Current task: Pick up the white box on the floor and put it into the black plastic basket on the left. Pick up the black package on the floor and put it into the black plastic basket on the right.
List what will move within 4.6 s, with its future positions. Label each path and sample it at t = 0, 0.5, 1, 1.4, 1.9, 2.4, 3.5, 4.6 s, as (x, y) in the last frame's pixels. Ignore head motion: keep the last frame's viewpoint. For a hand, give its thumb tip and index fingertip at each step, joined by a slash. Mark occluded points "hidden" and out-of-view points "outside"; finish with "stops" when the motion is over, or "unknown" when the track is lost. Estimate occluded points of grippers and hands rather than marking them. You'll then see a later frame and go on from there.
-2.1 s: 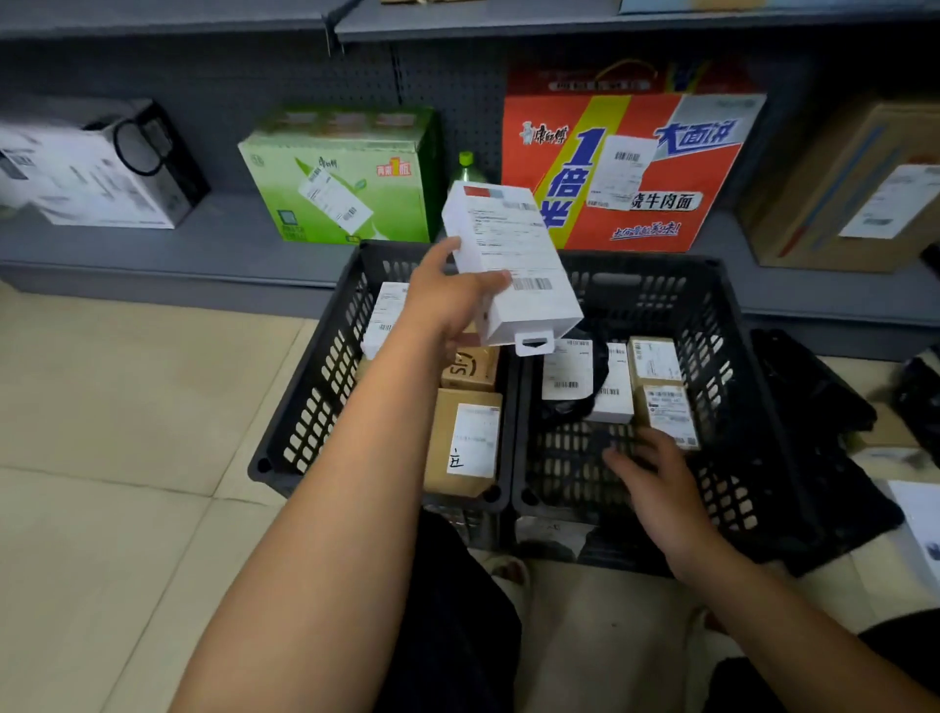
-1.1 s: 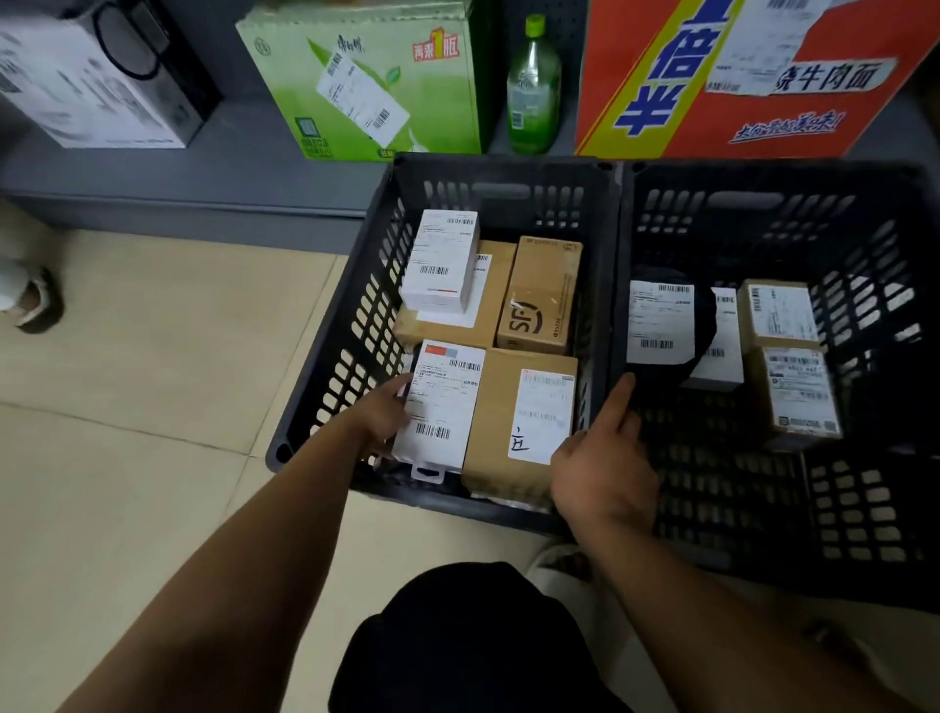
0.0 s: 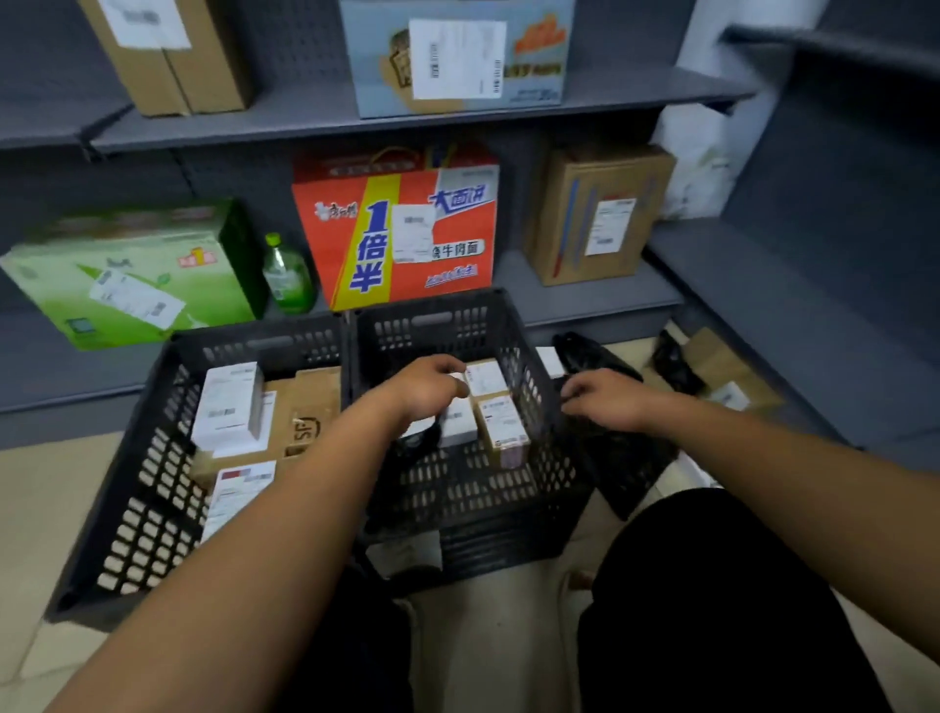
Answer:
black package with white label: (590, 356) (590, 356) (590, 356) (591, 353) (601, 348) (609, 323) (457, 335) (425, 503)
left hand: (464, 387)/(467, 371) (592, 420)/(541, 406) (568, 426)/(563, 411) (569, 428)/(556, 403) (567, 427)/(548, 401) (581, 398)/(567, 393) (402, 309)/(410, 321) (369, 423)/(338, 391)
right hand: (561, 408)/(564, 410) (670, 514)/(679, 516) (626, 450)/(640, 453) (603, 376)/(609, 353) (630, 340)/(626, 341) (642, 264)/(646, 260) (454, 323)/(449, 323) (447, 501)/(437, 494)

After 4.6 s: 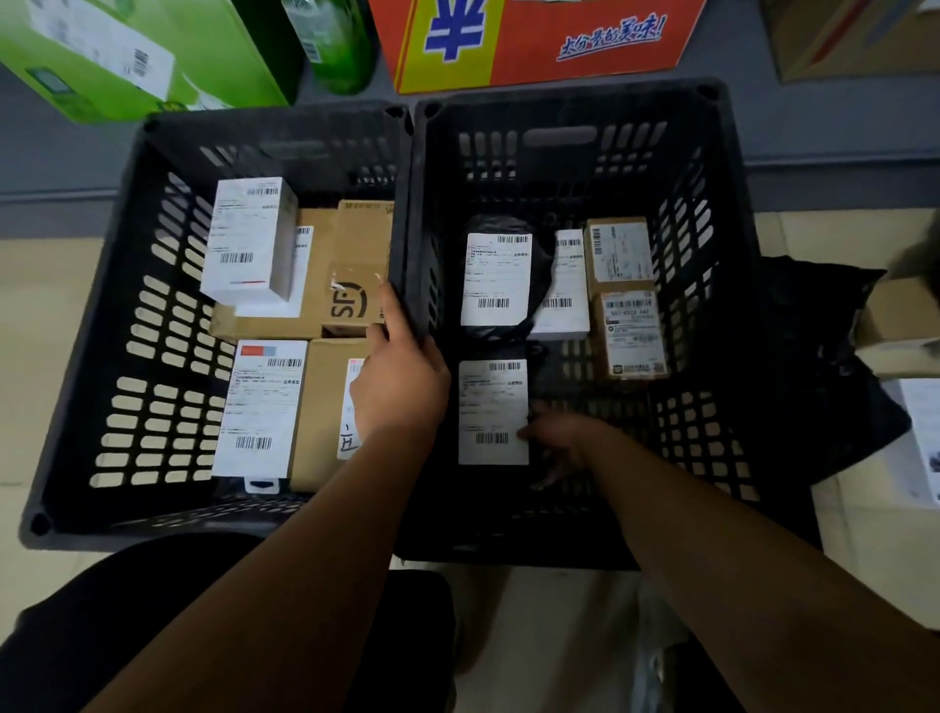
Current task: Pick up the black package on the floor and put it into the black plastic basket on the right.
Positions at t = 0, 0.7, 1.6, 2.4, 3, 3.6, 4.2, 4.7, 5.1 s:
black package with white label: (810, 346) (810, 346) (810, 346) (800, 360) outside outside (655, 565) (765, 639) (799, 411)
left hand: (422, 337)/(375, 278) (420, 338)/(375, 278) (821, 409)/(714, 357) (761, 428)/(738, 351) (774, 428)/(749, 349) (838, 468)/(763, 242) (642, 550)/(597, 395) (666, 569)/(566, 343) (738, 505)/(616, 365)
right hand: (523, 438)/(511, 417) (506, 421)/(500, 415) (904, 503)/(896, 506) (797, 401)/(809, 389) outside outside outside (809, 557)/(833, 501) outside/(829, 435)

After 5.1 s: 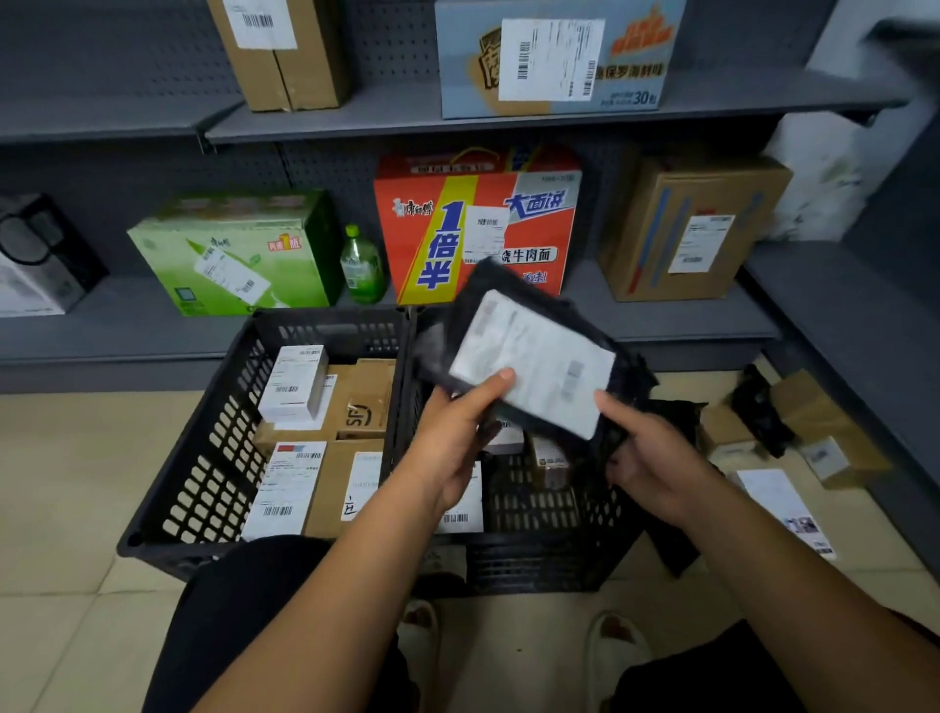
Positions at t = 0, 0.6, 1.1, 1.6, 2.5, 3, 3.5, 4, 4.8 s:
black package with white label: (532, 362) (500, 416) (550, 437) (493, 470) (498, 488) (500, 492) (503, 491) (502, 491) (510, 491)
left hand: (512, 380)/(491, 370) (518, 411)/(498, 394) (418, 420)/(371, 396) (410, 432)/(384, 414) (409, 430)/(390, 425) (409, 430)/(391, 426) (408, 431)/(390, 429) (408, 431)/(389, 428) (407, 437)/(377, 411)
right hand: (591, 398)/(571, 395) (480, 474)/(539, 376) (531, 447)/(564, 416) (480, 490)/(514, 451) (487, 518)/(496, 456) (495, 511)/(491, 462) (479, 505)/(486, 503) (500, 500)/(487, 455) (528, 404)/(532, 414)

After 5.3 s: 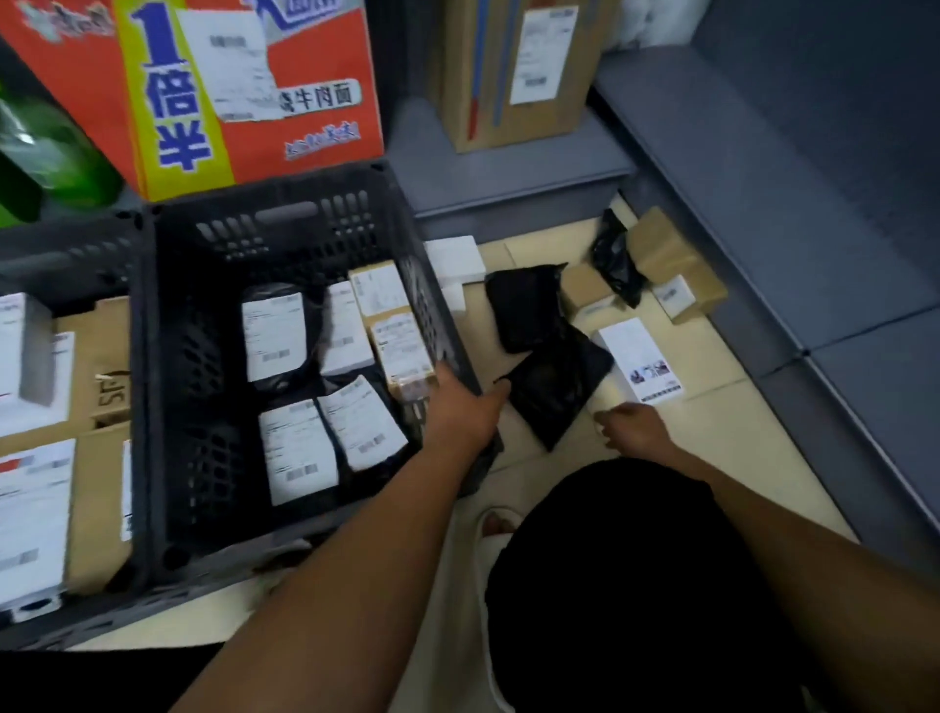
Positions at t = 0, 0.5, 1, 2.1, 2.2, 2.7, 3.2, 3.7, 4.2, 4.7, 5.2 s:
black package with white label: (558, 382) (558, 382) (560, 376) (343, 250) (297, 264) (130, 236) (74, 264) (32, 240) (389, 228) (352, 359) (329, 305)
left hand: (505, 379)/(448, 356) (482, 395)/(450, 368) (487, 394)/(447, 361) (324, 310)/(296, 210) (272, 307)/(232, 225) outside outside outside/(7, 304) (208, 358)/(137, 341) (190, 402)/(124, 389) (196, 404)/(148, 395)
right hand: (591, 415)/(596, 429) (580, 451)/(612, 449) (545, 430)/(550, 439) (440, 181)/(427, 178) (405, 190)/(392, 190) (285, 257)/(321, 252) (244, 280)/(237, 259) (206, 242)/(246, 265) (397, 238)/(424, 220) (379, 360)/(395, 342) (356, 309)/(362, 298)

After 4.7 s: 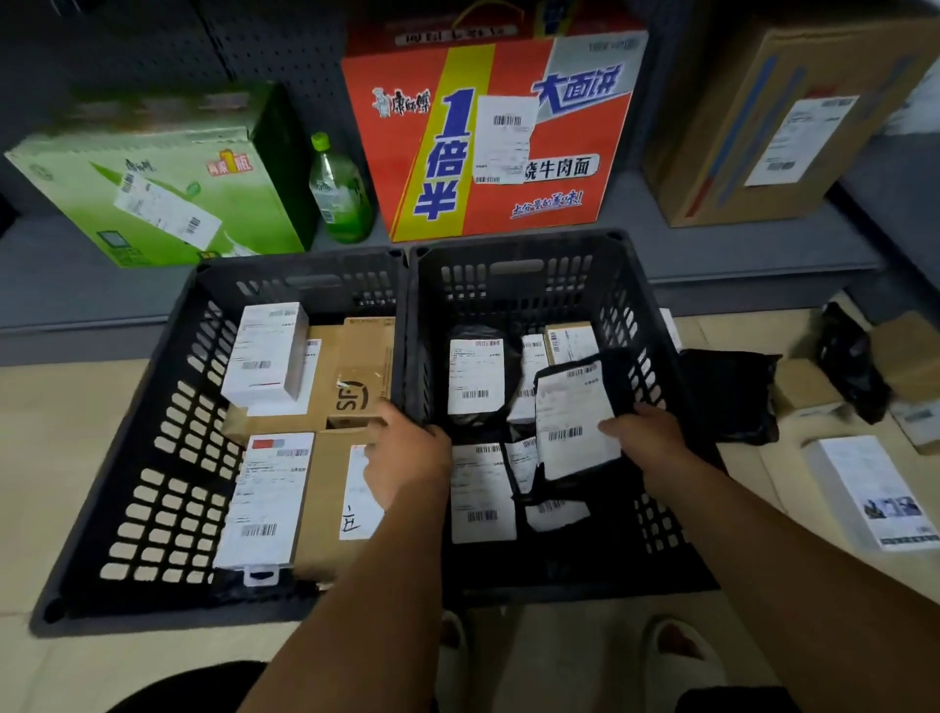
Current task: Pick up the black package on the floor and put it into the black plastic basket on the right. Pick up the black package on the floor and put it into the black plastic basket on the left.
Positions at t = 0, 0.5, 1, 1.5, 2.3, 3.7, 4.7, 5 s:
black package with white label: (577, 420) (543, 359) (522, 360) (522, 357) (531, 369) stops
black package with white label: (728, 394) (728, 394) (728, 394) (728, 394) (728, 394) (728, 394) (750, 394) (826, 375)
left hand: (427, 428)/(377, 403) (429, 430)/(393, 413) (431, 428)/(395, 414) (431, 427)/(394, 414) (429, 427)/(393, 413) (711, 425)/(652, 401) (689, 438)/(659, 406) (751, 444)/(653, 395)
right hand: (600, 427)/(611, 409) (563, 366)/(567, 355) (557, 373)/(552, 357) (532, 402)/(517, 346) (451, 385)/(459, 354) (838, 495)/(854, 492) (770, 413)/(764, 400) (882, 364)/(849, 332)

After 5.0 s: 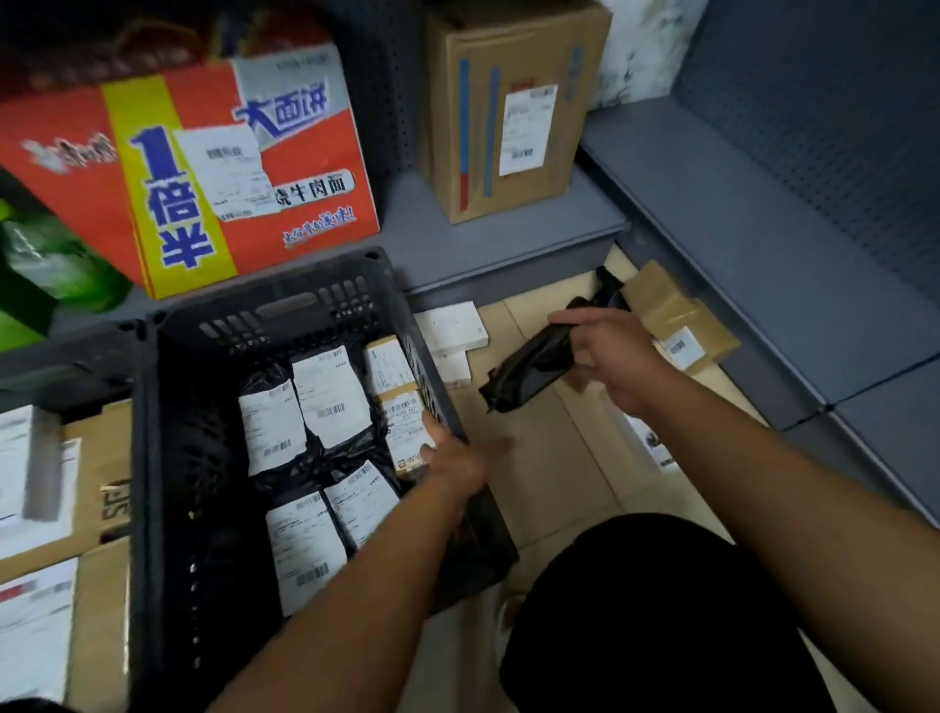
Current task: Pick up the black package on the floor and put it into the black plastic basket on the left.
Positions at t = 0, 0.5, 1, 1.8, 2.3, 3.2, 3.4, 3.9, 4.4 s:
black package with white label: (536, 362) (263, 399) (129, 387) (186, 344) (195, 404) outside outside (96, 433) (38, 439)
left hand: (503, 436)/(425, 408) (266, 443)/(222, 353) (22, 408)/(70, 400) (165, 414)/(184, 397) (273, 489)/(170, 375) outside (40, 482)/outside (108, 472)/(121, 436) (121, 389)/(134, 370)
right hand: (572, 342)/(545, 318) (321, 348)/(280, 339) (231, 353)/(282, 336) (280, 333)/(285, 319) (248, 377)/(257, 364) (141, 397)/(145, 427) (162, 478)/(182, 473) (151, 482)/(152, 471) (117, 396)/(121, 395)

